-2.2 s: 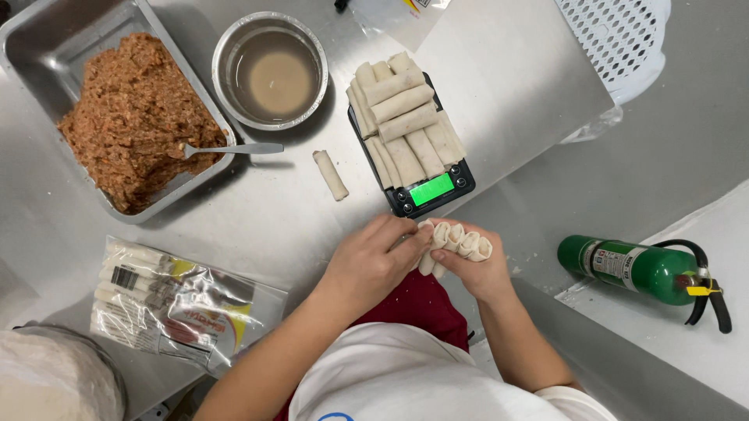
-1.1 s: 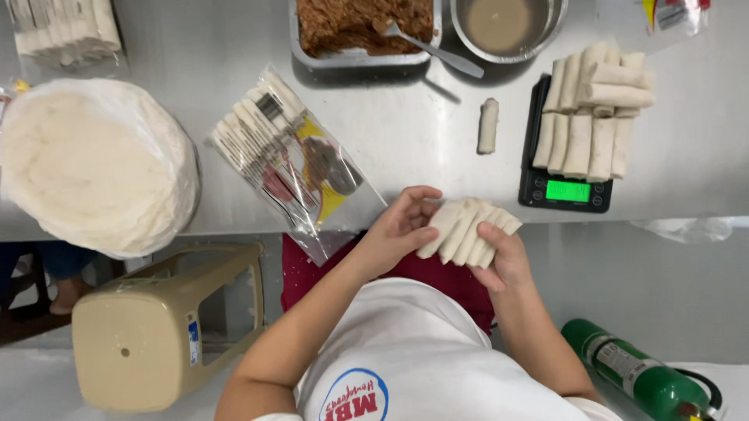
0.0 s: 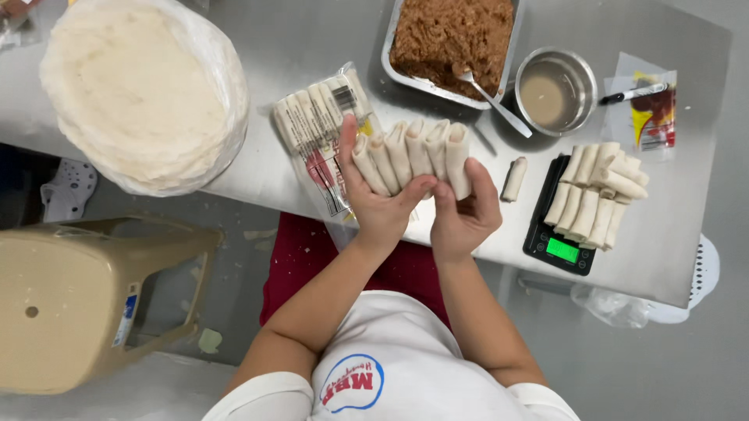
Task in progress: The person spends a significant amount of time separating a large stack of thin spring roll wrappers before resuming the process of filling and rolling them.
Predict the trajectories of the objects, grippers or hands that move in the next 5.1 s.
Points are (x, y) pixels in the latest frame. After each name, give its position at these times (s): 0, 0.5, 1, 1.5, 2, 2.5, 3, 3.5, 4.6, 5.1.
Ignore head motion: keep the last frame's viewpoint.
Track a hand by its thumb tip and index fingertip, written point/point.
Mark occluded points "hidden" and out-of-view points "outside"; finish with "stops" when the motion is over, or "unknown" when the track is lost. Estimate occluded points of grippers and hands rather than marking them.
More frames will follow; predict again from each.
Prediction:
clear printed plastic bag of spring rolls: (330, 146) (330, 146) (330, 146) (344, 143) (336, 140) (348, 150) stops
bunch of about six spring rolls: (412, 157) (452, 171) (407, 278) (384, 193) (339, 166) hidden hidden hidden hidden hidden
small bunch of spring rolls: hidden hidden hidden hidden hidden hidden (628, 168) (619, 171) (481, 227) (503, 238)
left hand: (430, 187)/(340, 130) (438, 225)/(391, 135) (375, 232)/(399, 217) (401, 238)/(408, 232) (364, 202)/(367, 198) (329, 98)/(320, 65) (586, 142)/(611, 125) (604, 166)/(624, 156) (461, 226)/(464, 193) (459, 218)/(468, 200)
right hand: (442, 193)/(476, 171) (426, 209)/(517, 181) (425, 307)/(413, 252) (393, 223)/(413, 187) (355, 177)/(368, 154) (345, 180)/(367, 146) (613, 202)/(627, 172) (621, 201)/(620, 185) (495, 239)/(484, 219) (487, 246)/(502, 228)

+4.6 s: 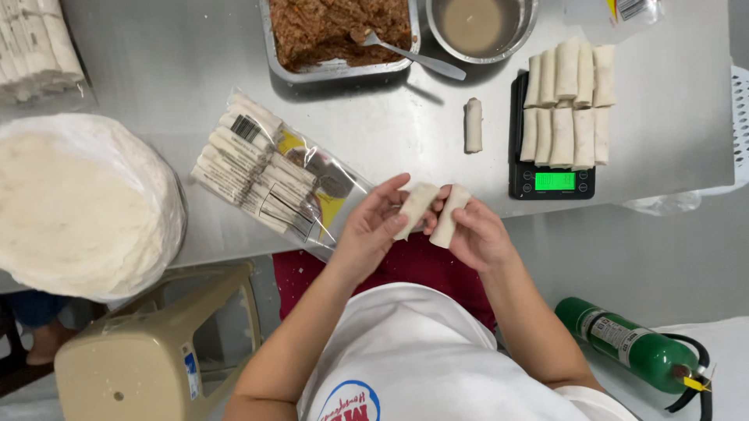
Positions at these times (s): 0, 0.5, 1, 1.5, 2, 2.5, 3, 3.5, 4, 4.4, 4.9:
small bunch of spring rolls: (435, 213) (468, 211) (464, 216) (462, 220) (533, 242) (546, 239) (481, 228) (437, 232) (395, 248) (374, 210) (351, 171)
left hand: (409, 224)/(406, 183) (408, 213)/(416, 186) (421, 225)/(419, 191) (455, 241)/(447, 207) (516, 197)/(527, 189) (534, 152)/(526, 125) (457, 238)/(473, 216) (443, 211)/(436, 209) (344, 224)/(355, 207) (383, 204)/(380, 202) (380, 186)/(381, 195)
right hand: (456, 218)/(440, 200) (453, 226)/(463, 199) (471, 221)/(452, 192) (464, 231)/(463, 200) (525, 235)/(525, 217) (539, 230)/(538, 214) (460, 233)/(458, 196) (439, 267)/(457, 219) (410, 270)/(408, 233) (375, 219)/(374, 197) (377, 201)/(379, 198)

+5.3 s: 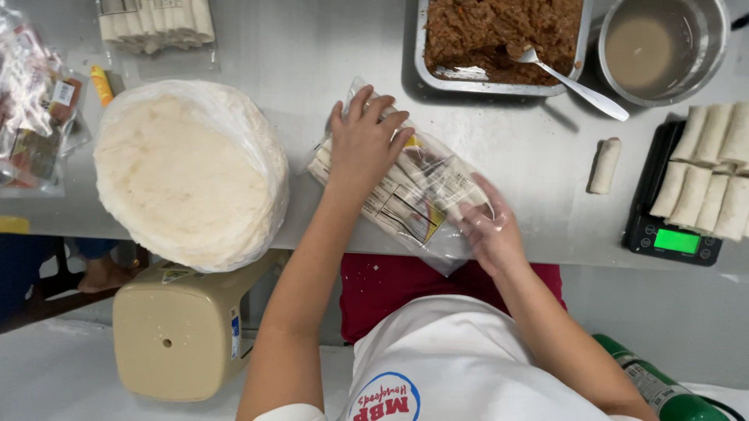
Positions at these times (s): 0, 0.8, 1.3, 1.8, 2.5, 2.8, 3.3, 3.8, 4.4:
clear printed plastic bag of spring rolls: (404, 181) (396, 205) (381, 190) (395, 197) (406, 199) (405, 197) (387, 196) (380, 192) (396, 198)
left hand: (412, 137)/(405, 124) (410, 167)/(411, 155) (490, 214)/(486, 210) (354, 149)/(352, 144) (363, 157)/(357, 143) (360, 156)/(355, 141) (473, 216)/(479, 206) (493, 236)/(481, 237) (350, 157)/(342, 128)
right hand: (459, 211)/(477, 179) (451, 219)/(462, 188) (449, 236)/(449, 209) (435, 225)/(422, 213) (446, 223)/(449, 219) (442, 243)/(437, 239) (453, 228)/(449, 207) (454, 234)/(448, 217) (422, 225)/(408, 221)

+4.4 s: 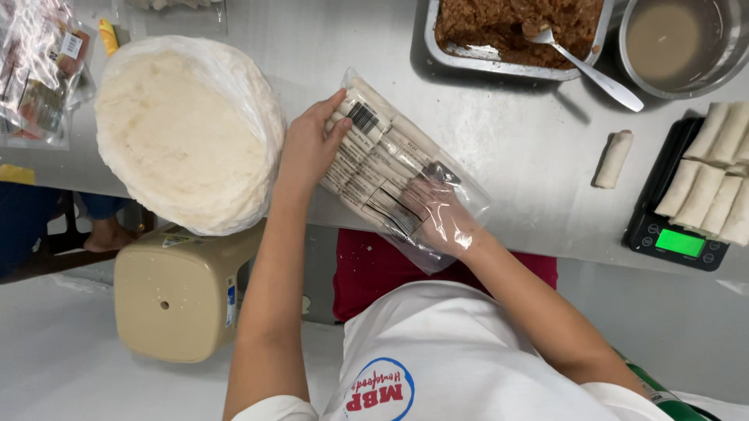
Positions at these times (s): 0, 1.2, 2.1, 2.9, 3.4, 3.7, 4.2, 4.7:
clear printed plastic bag of spring rolls: (396, 173) (375, 172) stops
bunch of about six spring rolls: hidden hidden (719, 260) (675, 267) (653, 281) (685, 280) (683, 280) (711, 282)
left hand: (352, 127)/(346, 97) (586, 269)/(603, 268) (686, 279)/(723, 251) (662, 237)/(683, 222) (705, 210)/(732, 217) (689, 246)/(707, 219) (653, 260)/(689, 260) (693, 252)/(708, 231)
right hand: (419, 203)/(406, 199) (742, 230)/outside (711, 278)/(696, 244) (662, 251)/(667, 229) (638, 270)/(645, 251) (681, 264)/(685, 252) (657, 271)/(678, 255) (705, 271)/(719, 248)

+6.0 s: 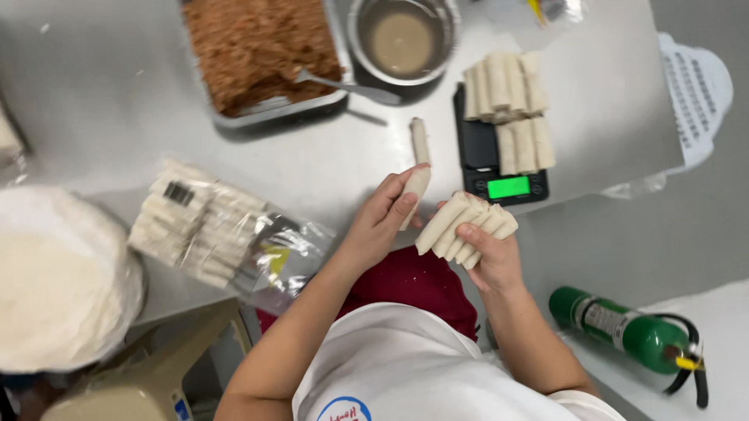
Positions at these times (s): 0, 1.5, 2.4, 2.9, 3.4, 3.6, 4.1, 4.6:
clear printed plastic bag of spring rolls: (228, 240) (202, 236) (215, 232) (207, 235) (204, 236) (217, 227) (228, 223) (229, 236)
bunch of about six spring rolls: (468, 229) (370, 241) (267, 251) (238, 242) hidden hidden hidden hidden
single spring roll: hidden hidden hidden hidden hidden hidden (545, 136) (513, 175)
left hand: (411, 199)/(421, 173) (303, 290)/(266, 249) (303, 294)/(305, 286) (288, 292)/(293, 299) (211, 261)/(198, 233) (234, 252)/(210, 213) (241, 257)/(220, 214) (245, 246)/(207, 205)
right hand: (460, 230)/(458, 204) (380, 278)/(393, 216) (277, 271)/(282, 222) (262, 277)/(262, 215) (235, 263)/(220, 223) (246, 248)/(249, 227) (517, 160)/(549, 145) (518, 190)/(516, 178)

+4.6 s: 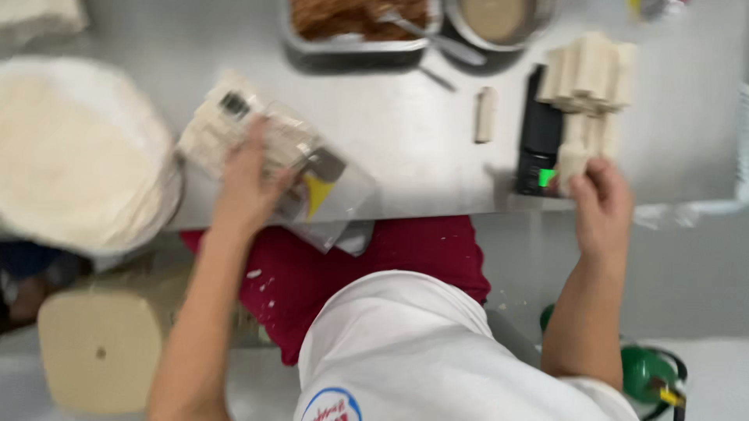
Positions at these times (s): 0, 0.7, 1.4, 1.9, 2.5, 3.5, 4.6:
clear printed plastic bag of spring rolls: (275, 164) (273, 146) (267, 154) (264, 148) (273, 144) (299, 156) (299, 156)
single spring roll: (571, 166) (409, 227) (331, 169) hidden hidden hidden hidden
pair of spring rolls: hidden hidden hidden hidden hidden (551, 182) (583, 236)
left hand: (295, 173)/(264, 125) (390, 216)/(377, 178) (372, 201)/(374, 195) (371, 192)/(369, 197) (421, 201)/(423, 193) (539, 176)/(544, 155) (570, 169)/(573, 151)
right hand: (572, 182)/(573, 170) (419, 250)/(420, 224) (358, 198)/(352, 183) (332, 214)/(322, 213) (457, 230)/(449, 224) (555, 204)/(552, 169) (576, 224)/(579, 210)

